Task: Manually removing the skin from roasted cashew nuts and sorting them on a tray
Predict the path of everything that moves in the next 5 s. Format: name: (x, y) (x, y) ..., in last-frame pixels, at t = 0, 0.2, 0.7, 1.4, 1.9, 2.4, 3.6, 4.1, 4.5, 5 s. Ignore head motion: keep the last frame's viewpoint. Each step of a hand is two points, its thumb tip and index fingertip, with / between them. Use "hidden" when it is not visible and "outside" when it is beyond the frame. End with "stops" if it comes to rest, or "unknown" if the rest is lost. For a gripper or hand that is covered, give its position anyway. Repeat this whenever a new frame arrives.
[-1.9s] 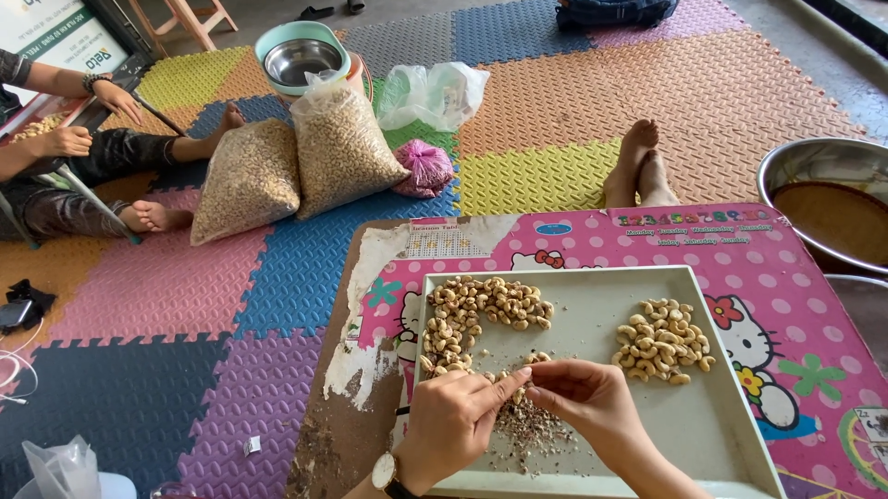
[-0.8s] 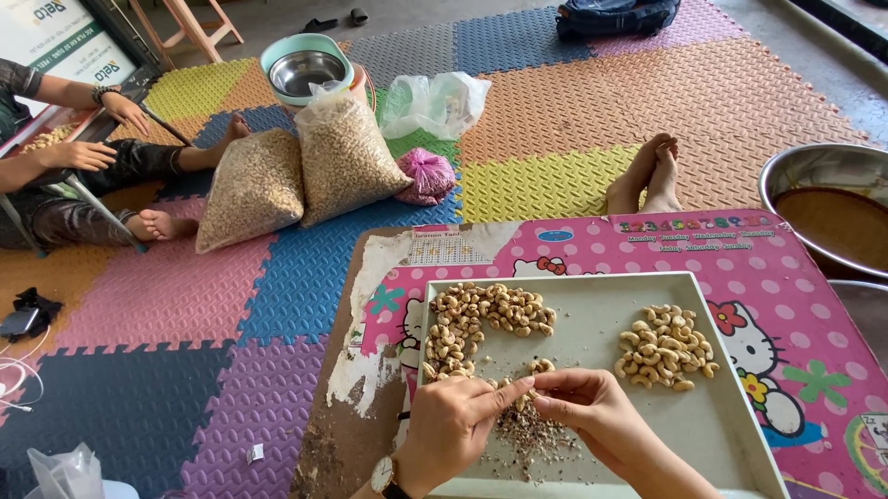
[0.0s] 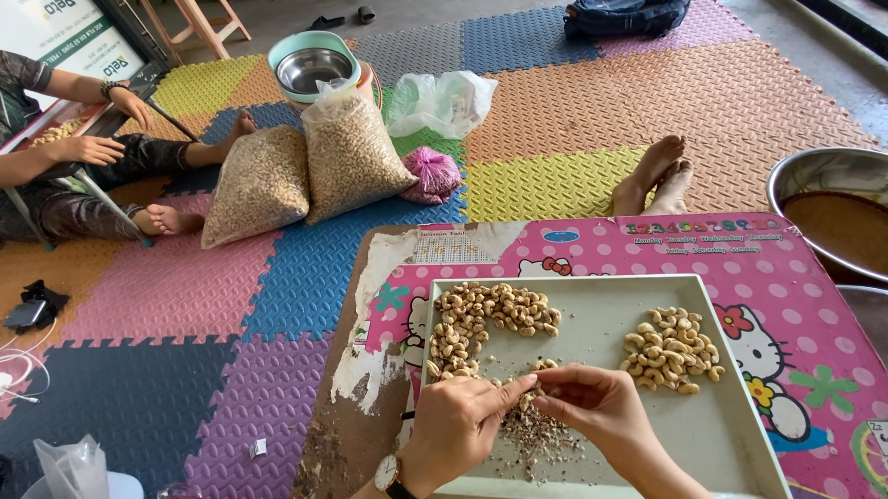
small black-handled peeling knife: (476, 406) (476, 405) (478, 405) (481, 402) (498, 393) (481, 404) (478, 401) (477, 404) (483, 397) (475, 398)
left hand: (503, 402)/(532, 376) (503, 405)/(534, 376) (505, 402)/(534, 378) (502, 404)/(532, 374) (504, 399)/(531, 376) (502, 402)/(529, 374) (498, 402)/(529, 378) (499, 401)/(523, 368) (501, 405)/(527, 376) (494, 397)/(520, 363)
right hand: (542, 408)/(538, 376) (541, 409)/(537, 377) (543, 408)/(539, 376) (542, 406)/(538, 379) (543, 407)/(539, 382) (541, 410)/(534, 371) (544, 407)/(551, 365) (542, 406)/(549, 366) (541, 410)/(548, 368) (541, 398)/(549, 355)

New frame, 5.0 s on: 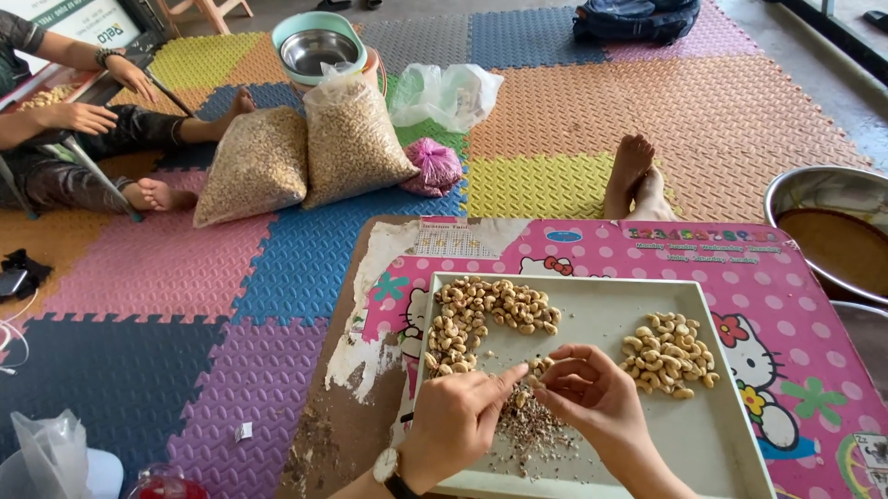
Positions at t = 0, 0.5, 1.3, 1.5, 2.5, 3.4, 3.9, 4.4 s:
left hand: (496, 395)/(524, 362) (502, 402)/(535, 364) (509, 406)/(542, 374) (506, 409)/(547, 375) (502, 412)/(545, 380) (508, 414)/(549, 383) (506, 410)/(544, 380) (503, 405)/(542, 379)
right hand: (542, 399)/(552, 356) (547, 399)/(558, 358) (556, 397)/(556, 360) (557, 396)/(557, 360) (553, 398)/(549, 363) (554, 401)/(546, 366) stops

